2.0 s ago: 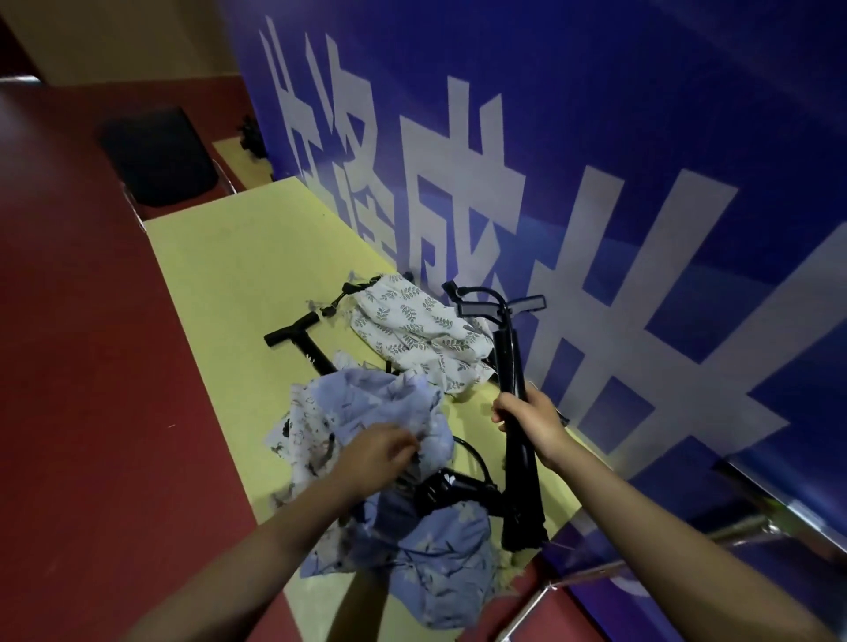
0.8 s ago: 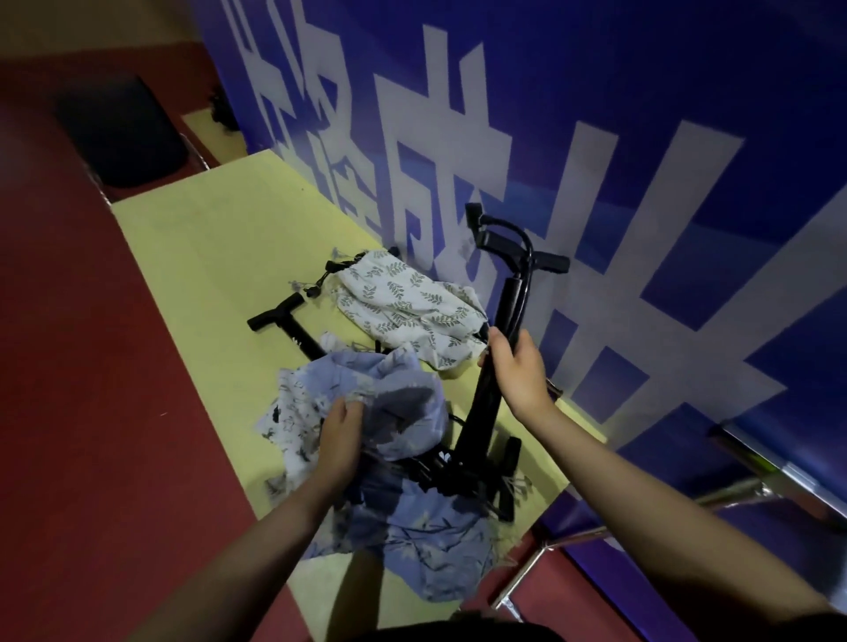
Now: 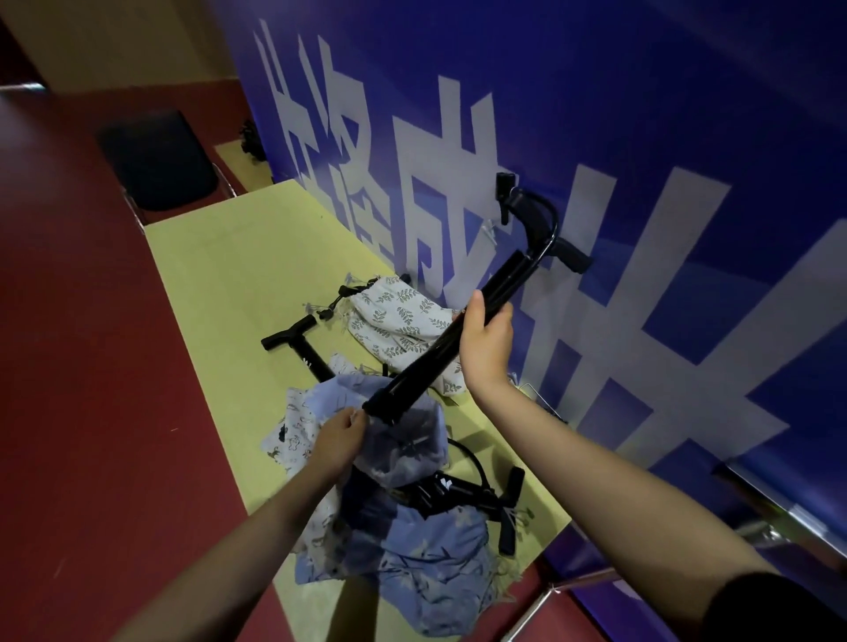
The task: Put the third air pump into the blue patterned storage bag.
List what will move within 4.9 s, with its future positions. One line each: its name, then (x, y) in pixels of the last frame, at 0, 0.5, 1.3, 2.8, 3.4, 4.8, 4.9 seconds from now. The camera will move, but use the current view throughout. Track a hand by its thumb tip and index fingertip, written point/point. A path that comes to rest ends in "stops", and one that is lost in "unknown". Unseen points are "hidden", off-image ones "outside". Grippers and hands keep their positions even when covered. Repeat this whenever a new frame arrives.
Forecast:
black air pump with hose: (457, 338) (439, 348) (419, 291) (414, 347) (410, 339) (413, 346) (415, 347)
blue floral storage bag: (386, 430) (393, 419) (394, 352) (430, 408) (434, 398) (434, 411) (438, 412)
left hand: (359, 411)/(360, 431) (357, 402)/(372, 398) (369, 256)/(397, 268) (386, 303)/(388, 317) (380, 314)/(386, 329) stops
right hand: (477, 292)/(477, 301) (440, 331)/(447, 329) (412, 289)/(409, 314) (442, 398)/(451, 397) (480, 376)/(491, 360) (491, 367)/(507, 376) (491, 350)/(506, 375)

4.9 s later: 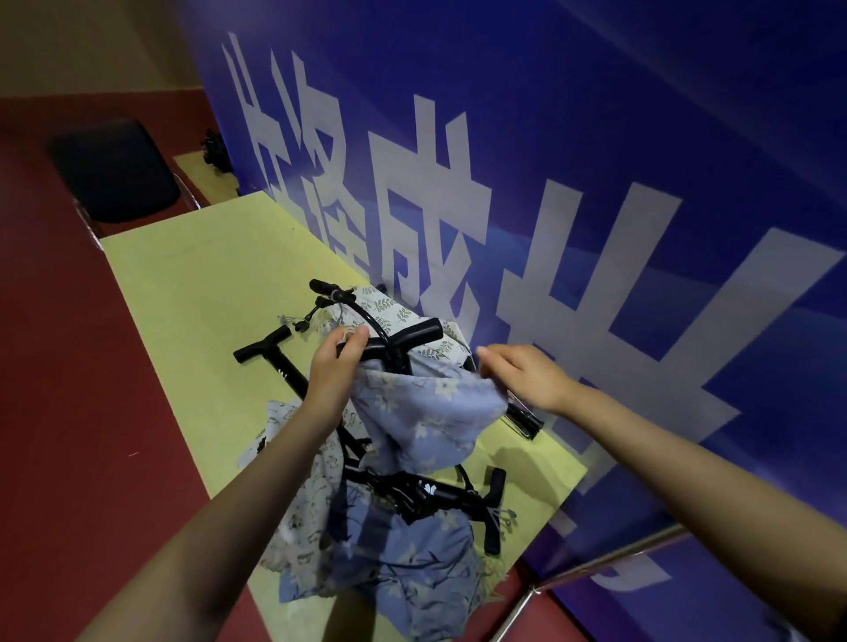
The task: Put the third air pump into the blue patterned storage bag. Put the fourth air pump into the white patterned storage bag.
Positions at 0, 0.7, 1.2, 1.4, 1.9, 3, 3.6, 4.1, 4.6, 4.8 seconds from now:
black air pump with hose: (398, 355) (428, 366) (419, 384) (414, 385) (441, 363) (408, 278) (374, 279) (374, 289) stops
blue floral storage bag: (423, 417) (449, 422) (428, 428) (421, 432) (421, 421) (412, 324) (420, 339) (428, 351) (434, 345) (434, 345)
left hand: (363, 324)/(372, 332) (404, 335)/(401, 354) (390, 328)/(388, 351) (382, 327)/(386, 351) (360, 350)/(367, 374) (382, 236)/(384, 250) (357, 268)/(373, 283) (345, 313)/(349, 321) (309, 405)/(316, 408) (328, 452)/(309, 439)
right hand: (473, 355)/(487, 378) (523, 364)/(520, 368) (470, 336)/(457, 366) (438, 312)/(427, 339) (452, 327)/(445, 336) (407, 229)/(410, 230) (390, 284)/(409, 282) (415, 323)/(426, 313) (389, 396)/(391, 408) (380, 457)/(384, 462)

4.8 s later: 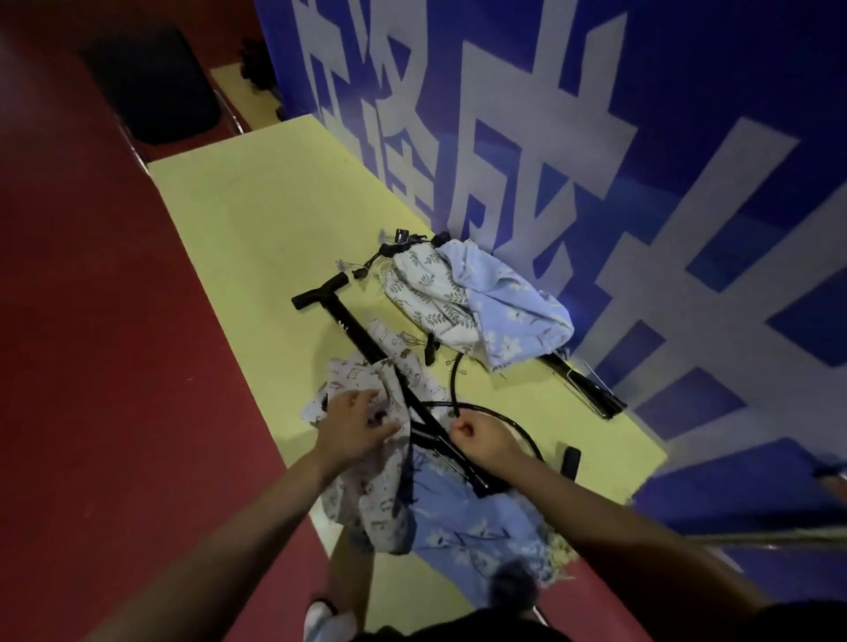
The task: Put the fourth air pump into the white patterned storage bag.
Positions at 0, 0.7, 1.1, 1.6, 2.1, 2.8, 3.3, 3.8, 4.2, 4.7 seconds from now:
white storage bag with small brown pattern: (371, 470) (392, 428) (426, 418) (418, 444) (404, 456) (419, 446) (429, 450) (432, 446) (436, 440) (430, 430)
left hand: (400, 420)/(376, 400) (368, 393)/(377, 397) (432, 398)/(429, 391) (418, 387)/(425, 409) (373, 400)/(385, 417) (395, 349)/(402, 369) (404, 355)/(413, 373) (412, 373)/(413, 400) (426, 379)/(437, 392) (398, 395)/(413, 400)
right hand: (451, 429)/(455, 435) (385, 462)/(407, 486) (449, 367)/(431, 371) (446, 418)/(440, 411) (499, 399)/(495, 408) (505, 383)/(505, 391) (504, 401)/(495, 391) (507, 389)/(509, 394) (462, 433)/(465, 450) (481, 441)/(494, 421)

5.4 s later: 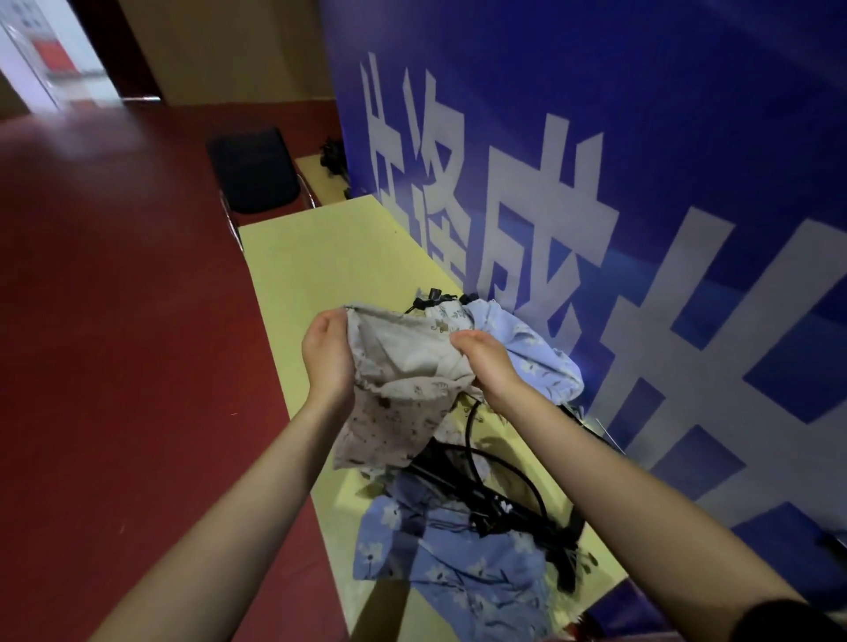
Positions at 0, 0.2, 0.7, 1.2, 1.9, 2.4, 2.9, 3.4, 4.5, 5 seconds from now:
white storage bag with small brown pattern: (397, 384) (379, 355) (382, 430) (370, 418) (378, 433) (386, 433) (387, 436) (422, 464) stops
black air pump with wire foot stand: (450, 477) (450, 477) (410, 415) (404, 409) (432, 380) (512, 317) (526, 230) (489, 220) (468, 322) (488, 331)
left hand: (338, 312)/(353, 314) (325, 281)/(339, 289) (350, 402)/(359, 417) (342, 412)/(355, 424) (388, 433)/(382, 453) (418, 434)/(417, 450) (426, 415)/(436, 434) (418, 356)/(437, 370) (443, 304)/(449, 314) (432, 302)/(439, 311)
right hand: (450, 337)/(448, 338) (433, 329)/(436, 330) (455, 450)/(478, 462) (446, 478)/(467, 480) (481, 429)/(498, 421) (539, 384)/(550, 393) (546, 330)/(559, 339) (531, 322)/(545, 329) (610, 371)/(604, 384) (643, 365)/(640, 376)

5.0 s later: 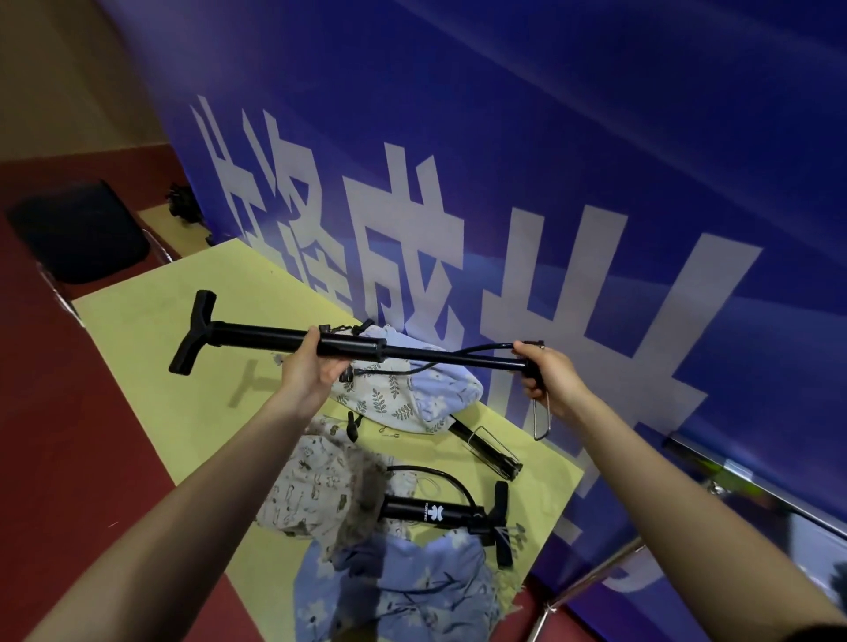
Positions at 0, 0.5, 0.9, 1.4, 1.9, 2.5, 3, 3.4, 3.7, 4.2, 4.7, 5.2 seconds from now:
black air pump with wire foot stand: (364, 348) (365, 353) (361, 352) (355, 353) (395, 369) (380, 450) (375, 460) (375, 462) (378, 478) (390, 489) (393, 493) (387, 499)
left hand: (318, 334)/(328, 342) (356, 342)/(369, 345) (383, 348)/(392, 350) (384, 354)/(391, 351) (393, 374)/(408, 374) (396, 440)/(399, 453) (393, 438)/(398, 443) (394, 434)/(416, 442) (395, 431)/(413, 462) (404, 429)/(436, 476) (402, 425)/(433, 448) (410, 448)/(424, 475)
right hand: (514, 345)/(515, 355) (508, 346)/(494, 361) (488, 359)/(463, 369) (459, 357)/(443, 374) (416, 367)/(402, 389) (448, 329)/(434, 334) (442, 326)/(440, 330) (421, 324)/(416, 312) (430, 345)/(421, 340) (452, 369)/(453, 390) (463, 383)/(469, 377) (437, 453)/(427, 419)

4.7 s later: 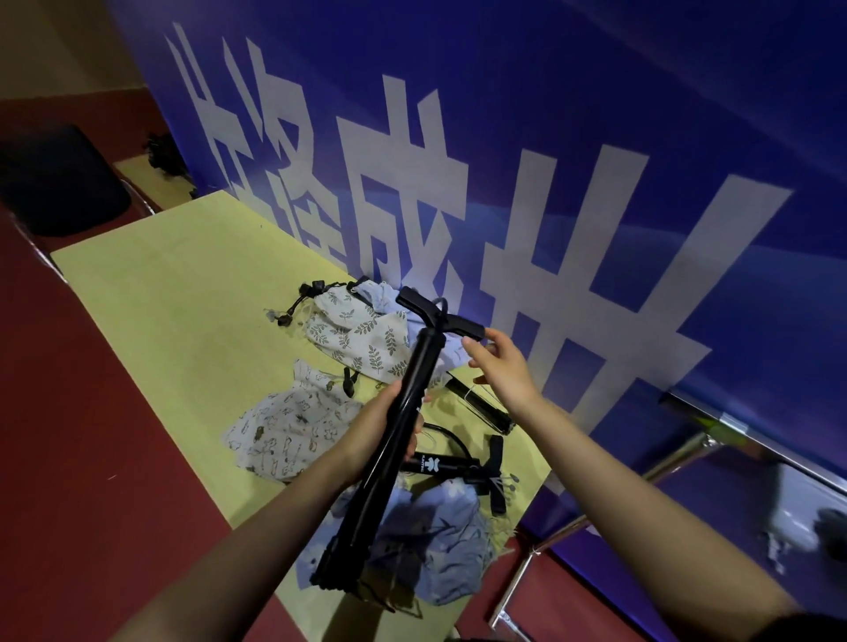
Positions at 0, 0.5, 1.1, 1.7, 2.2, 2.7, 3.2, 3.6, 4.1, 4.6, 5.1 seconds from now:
white storage bag with small brown pattern: (288, 433) (288, 433) (288, 433) (288, 433) (288, 433) (299, 429) (298, 433) (302, 429) (342, 404) (335, 413) (361, 406)
black air pump with wire foot stand: (393, 443) (387, 450) (404, 402) (414, 417) (417, 433) (445, 419) (448, 447) (438, 455) (416, 452) (463, 403) (441, 435)
left hand: (403, 378)/(434, 401) (410, 401)/(425, 427) (318, 361)/(330, 352) (324, 363)/(331, 379) (323, 386)/(347, 398) (380, 449)/(357, 442) (324, 419)/(328, 438) (368, 407)/(373, 425) (340, 369)/(363, 373) (308, 366)/(335, 373) (355, 364)/(370, 376)
right hand: (465, 338)/(470, 332) (437, 405)/(427, 374) (423, 402)/(454, 405) (436, 416)/(465, 430) (433, 437)/(430, 442) (468, 431)/(457, 422) (468, 453)/(455, 446) (402, 432)/(402, 450) (370, 424)/(377, 426) (385, 434)/(382, 425) (443, 437)/(468, 442)

